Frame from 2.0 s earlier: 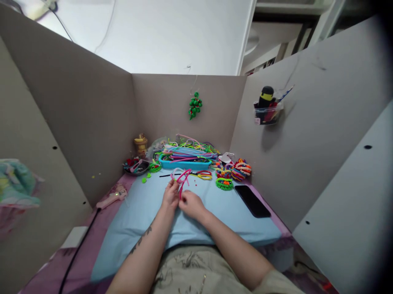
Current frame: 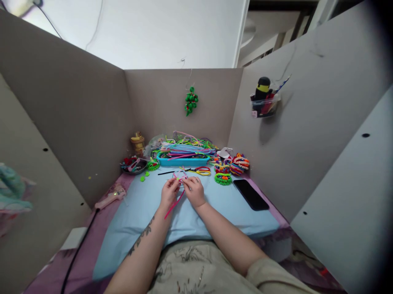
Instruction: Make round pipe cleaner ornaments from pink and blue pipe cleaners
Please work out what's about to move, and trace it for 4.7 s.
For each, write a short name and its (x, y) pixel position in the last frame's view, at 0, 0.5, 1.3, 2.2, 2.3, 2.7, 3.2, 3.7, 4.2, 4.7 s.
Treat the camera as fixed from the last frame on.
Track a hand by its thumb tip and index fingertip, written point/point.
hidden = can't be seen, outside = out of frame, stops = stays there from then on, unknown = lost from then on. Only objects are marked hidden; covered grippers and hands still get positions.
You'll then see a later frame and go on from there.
left hand: (179, 181)/(176, 179) (179, 181)/(174, 179) (179, 181)/(175, 180) (180, 182)/(175, 180) (179, 181)/(174, 180) (172, 179)/(167, 180) (177, 181)/(170, 180) (180, 182)/(176, 181) (184, 183)/(178, 181) (185, 184)/(179, 181)
right hand: (184, 183)/(181, 180) (185, 183)/(181, 181) (184, 184)/(181, 180) (184, 184)/(181, 182) (186, 184)/(181, 182) (180, 193)/(174, 194) (184, 180)/(180, 180) (184, 185)/(182, 182) (187, 182)/(185, 186) (189, 182)/(188, 185)

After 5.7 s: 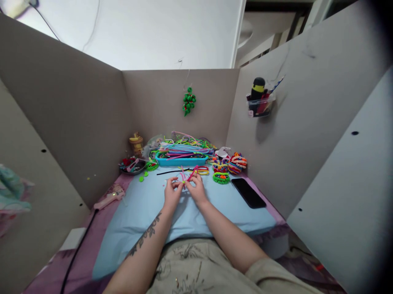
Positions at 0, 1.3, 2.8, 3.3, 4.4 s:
pink and blue pipe cleaner ornament: (184, 180) (185, 180) (179, 179) (172, 177) (178, 179)
left hand: (184, 183)/(178, 179) (184, 184)/(179, 180) (177, 181)/(170, 179) (170, 178)/(164, 178) (174, 178)/(170, 176)
right hand: (186, 181)/(187, 183) (200, 173)/(199, 176) (184, 192)/(179, 186) (174, 207)/(169, 207) (183, 182)/(181, 177)

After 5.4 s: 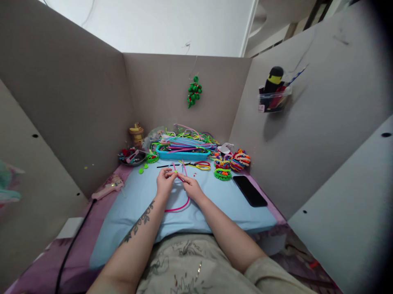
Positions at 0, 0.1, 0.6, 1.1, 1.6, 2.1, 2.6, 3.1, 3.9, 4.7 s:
pink and blue pipe cleaner ornament: (178, 176) (178, 176) (178, 175) (179, 175) (182, 176) (183, 176) (190, 176) (187, 173) stops
left hand: (177, 173)/(171, 171) (177, 174)/(172, 170) (175, 173)/(168, 169) (176, 172)/(169, 169) (181, 177)/(174, 172) (185, 181)/(179, 175) (173, 171)/(171, 170) (183, 178)/(184, 174) (184, 178)/(184, 175) (184, 178)/(182, 177)

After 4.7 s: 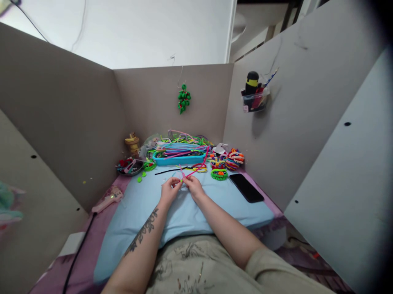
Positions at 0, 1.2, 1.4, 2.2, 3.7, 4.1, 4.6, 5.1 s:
pink and blue pipe cleaner ornament: (184, 177) (176, 177) (179, 179) (183, 180) (168, 181) (178, 179) (182, 182) (181, 183)
left hand: (181, 183)/(180, 181) (170, 178)/(167, 178) (175, 181)/(172, 180) (179, 183)/(176, 181) (164, 176)/(160, 176) (177, 181)/(173, 179) (179, 184)/(178, 182) (180, 184)/(178, 182)
right hand: (183, 178)/(185, 181) (200, 173)/(196, 170) (195, 173)/(194, 171) (183, 183)/(189, 178) (182, 209)/(178, 208) (183, 182)/(181, 177) (184, 182)/(182, 179) (184, 182)/(181, 181)

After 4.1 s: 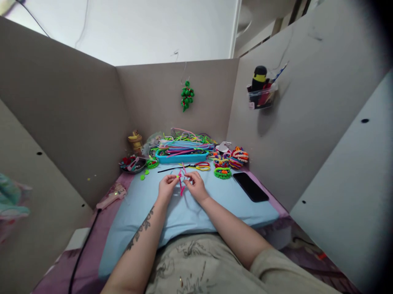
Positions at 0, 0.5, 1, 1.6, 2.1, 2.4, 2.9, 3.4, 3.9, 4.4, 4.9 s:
left hand: (180, 179)/(176, 177) (183, 182)/(181, 180) (183, 182)/(182, 180) (184, 182)/(182, 180) (185, 184)/(184, 182) (183, 180)/(181, 179) (182, 180)/(178, 179) (181, 179)/(179, 178) (184, 183)/(183, 182) (182, 181)/(177, 175) (182, 182)/(179, 175)
right hand: (186, 180)/(185, 175) (187, 180)/(185, 177) (187, 180)/(184, 179) (185, 180)/(184, 178) (185, 182)/(186, 182) (188, 181)/(186, 177) (184, 184)/(183, 185) (184, 182)/(185, 177) (187, 180)/(187, 183) (187, 180)/(186, 176) (190, 177)/(189, 180)

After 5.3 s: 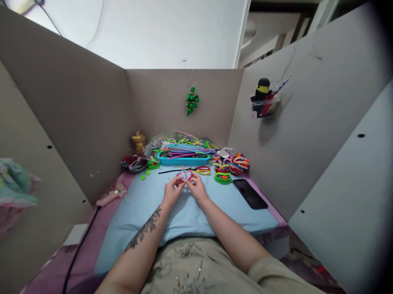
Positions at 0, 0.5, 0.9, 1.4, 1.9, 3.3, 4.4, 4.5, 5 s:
left hand: (185, 183)/(183, 178) (184, 183)/(183, 181) (186, 189)/(186, 186) (177, 180)/(175, 178) (182, 186)/(184, 184) stops
right hand: (186, 181)/(187, 183) (192, 179)/(191, 174) (192, 180)/(190, 179) (198, 176)/(198, 175) (194, 177)/(193, 177) (188, 183)/(190, 178) (189, 182)/(188, 181) stops

